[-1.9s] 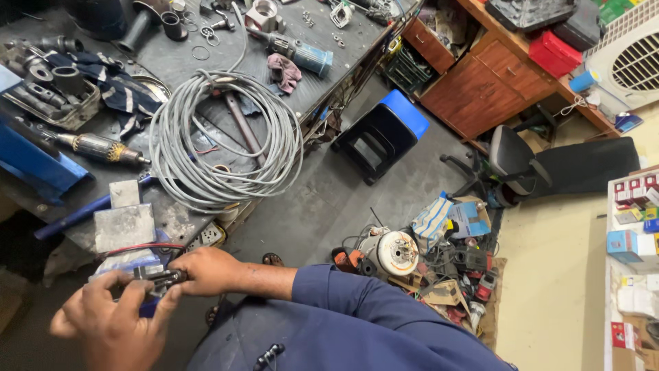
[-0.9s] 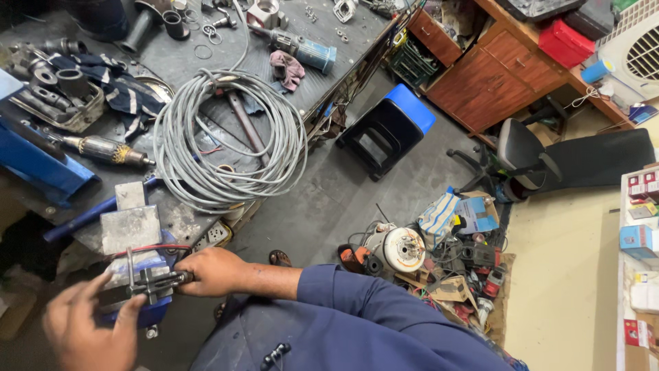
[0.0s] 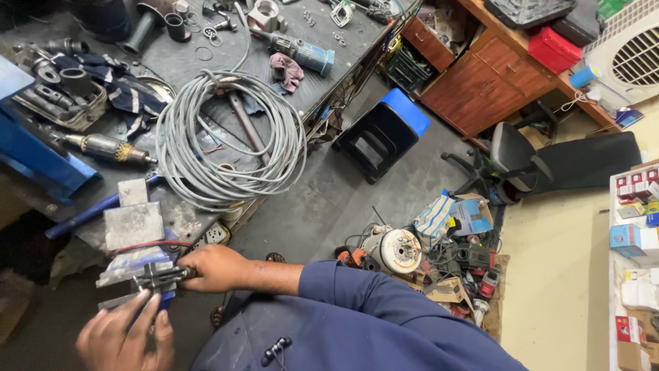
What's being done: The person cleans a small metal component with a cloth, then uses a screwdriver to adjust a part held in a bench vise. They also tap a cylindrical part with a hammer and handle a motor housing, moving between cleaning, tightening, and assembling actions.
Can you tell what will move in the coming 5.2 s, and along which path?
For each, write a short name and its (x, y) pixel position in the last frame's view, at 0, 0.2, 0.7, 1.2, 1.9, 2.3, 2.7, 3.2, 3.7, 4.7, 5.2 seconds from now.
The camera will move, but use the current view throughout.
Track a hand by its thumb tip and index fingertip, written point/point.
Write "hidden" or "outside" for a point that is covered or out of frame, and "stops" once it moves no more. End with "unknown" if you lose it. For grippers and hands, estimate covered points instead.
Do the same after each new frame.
metal bearing puller with T-handle: (154, 278) (153, 281) (159, 275) (164, 280) (162, 278) (155, 280) (156, 277) (178, 270) (175, 272) (155, 276) (166, 265)
small motor armature with end plate: (189, 272) (189, 273) (188, 273) (193, 271) (192, 269) (188, 272) (190, 269) (193, 268) (199, 270) (196, 267) (203, 257)
left hand: (161, 313)/(153, 301) (150, 321)/(138, 309) (152, 281)/(125, 266) (181, 303)/(166, 294) (172, 306)/(145, 289) (144, 317)/(141, 304) (147, 314)/(122, 295) (162, 249)/(152, 254) (165, 302)/(158, 286) (142, 318)/(115, 279) (138, 288)/(123, 277)
right hand: (183, 286)/(190, 275) (183, 286)/(188, 276) (182, 287)/(189, 277) (188, 283)/(188, 271) (192, 282)/(187, 270) (185, 286)/(186, 276) (186, 283)/(187, 273) (190, 280)/(194, 271) (187, 292)/(190, 268) (188, 289)/(192, 273) (197, 275)/(189, 267)

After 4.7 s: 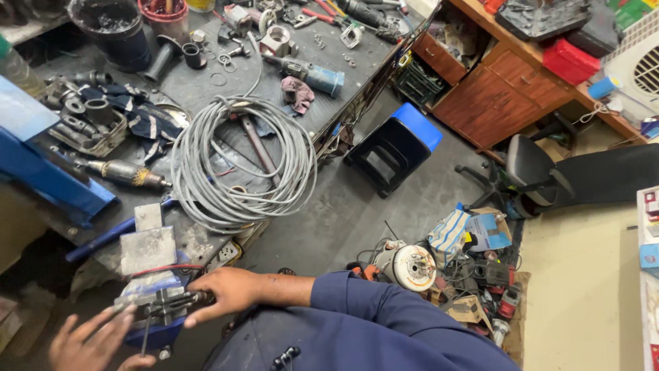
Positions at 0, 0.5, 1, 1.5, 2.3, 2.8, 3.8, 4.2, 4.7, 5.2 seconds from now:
metal bearing puller with T-handle: (165, 306) (180, 296) (180, 299) (198, 289) (181, 299) (180, 300) (183, 299) (183, 299) (181, 299) (198, 295)
small motor armature with end plate: (205, 298) (211, 287) stops
left hand: (151, 349)/(126, 310) (146, 324)/(132, 314) (150, 317)/(139, 320) (205, 294)/(187, 290) (165, 322)/(152, 330) (153, 317)/(140, 317) (172, 342)/(145, 347) (170, 321)/(158, 294) (157, 319)/(140, 320) (213, 298)/(187, 295)
right hand: (196, 321)/(200, 303) (205, 305)/(198, 297) (204, 308)/(202, 299) (207, 302)/(202, 296) (205, 304)/(202, 296) (205, 303)/(205, 295) (208, 302)/(210, 295) (207, 303)/(207, 295) (207, 304)/(202, 296) (212, 300)/(212, 293)

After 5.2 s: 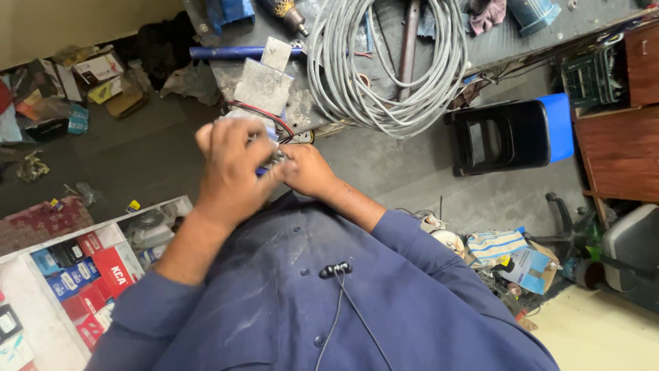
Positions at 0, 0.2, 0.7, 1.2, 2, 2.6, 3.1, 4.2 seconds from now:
metal bearing puller with T-handle: (274, 158) (258, 153) (258, 153) (275, 157) (263, 155) (262, 152) (257, 157) hidden
small motor armature with end plate: (284, 160) (285, 162) (285, 164) (287, 162) (288, 164) (338, 174) (323, 163) (525, 237)
left hand: (291, 171)/(270, 153) (258, 191)/(244, 185) (243, 186)/(223, 172) (279, 132)/(268, 131) (252, 164)/(247, 148) (249, 128)/(247, 112) (212, 185)/(203, 169) (499, 251)/(521, 207)
right hand: (276, 169)/(280, 163) (274, 170)/(276, 162) (273, 172)/(274, 163) (276, 171)/(276, 163) (277, 172)/(280, 164) (325, 178)/(338, 184) (298, 175)/(297, 156) (560, 224)/(538, 210)

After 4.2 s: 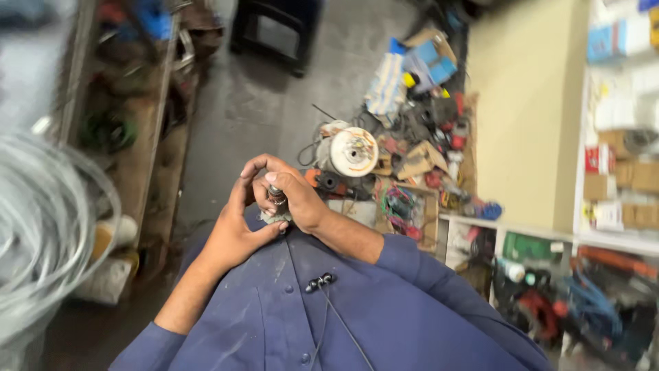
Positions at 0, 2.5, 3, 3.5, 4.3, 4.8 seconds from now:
small motor armature with end plate: (276, 202) outside outside outside outside outside
left hand: (282, 228)/(254, 169) outside outside outside outside outside

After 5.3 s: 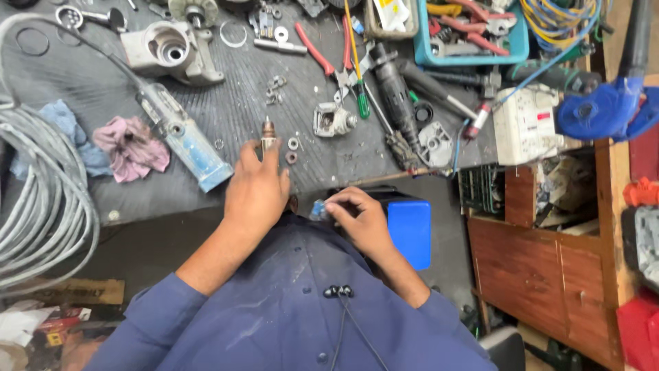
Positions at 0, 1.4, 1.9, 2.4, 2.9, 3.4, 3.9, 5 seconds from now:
small motor armature with end plate: (269, 144) (266, 158) (266, 158) (266, 158) (272, 154) (284, 209) (334, 211) (432, 228)
small blue plastic packet: (320, 209) (287, 217) (295, 223) (300, 207) (313, 90) stops
small steel ball bearing: hidden hidden (280, 225) (260, 218) (223, 208) (276, 193) (336, 208) (431, 226)
red-faced mallet hammer: (456, 103) (456, 103) (456, 103) (456, 103) (456, 103) (456, 103) (456, 103) (476, 110)
left hand: (287, 175)/(276, 142) (263, 224)/(268, 211) (269, 225)/(268, 212) (253, 221)/(259, 217) (221, 209)/(224, 201) (268, 195)/(269, 183) (334, 223)/(330, 207) (439, 105)/(433, 102)
right hand: (331, 207)/(329, 206) (305, 211)/(284, 212) (292, 229)/(290, 215) (298, 214)/(306, 201) (260, 164)/(288, 151) (270, 224)/(279, 203) (321, 225)/(331, 196) (416, 209)/(422, 220)

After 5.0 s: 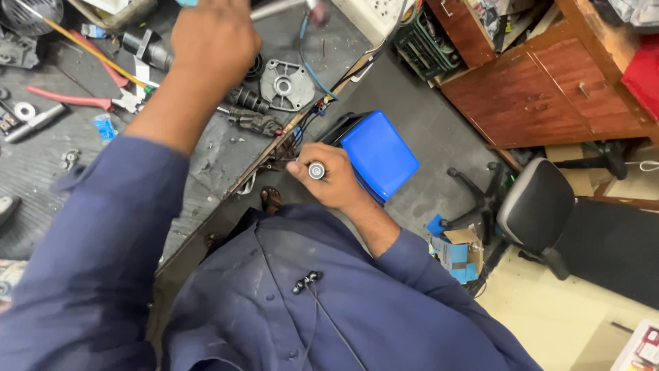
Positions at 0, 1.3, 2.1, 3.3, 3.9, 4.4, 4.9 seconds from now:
small motor armature with end plate: (315, 173) (296, 131) (312, 116) (301, 126) (377, 108) (364, 110) (321, 126)
small steel ball bearing: (316, 170) hidden (313, 115) hidden (415, 70) hidden hidden
red-faced mallet hammer: (280, 8) (285, 187) (220, 280) (285, 177) (180, 166) (180, 120) (196, 164)
left hand: (243, 34)/(235, 35) (256, 232)/(248, 220) (257, 242)/(244, 234) (255, 236)/(245, 235) (191, 226)/(191, 225) (199, 202)/(174, 178) (222, 223)/(228, 222)
right hand: (288, 166)/(305, 169) (277, 90)/(299, 111) (290, 80)/(309, 105) (282, 99)/(306, 114) (373, 78)/(377, 85) (390, 87)/(377, 87) (334, 96)/(318, 98)

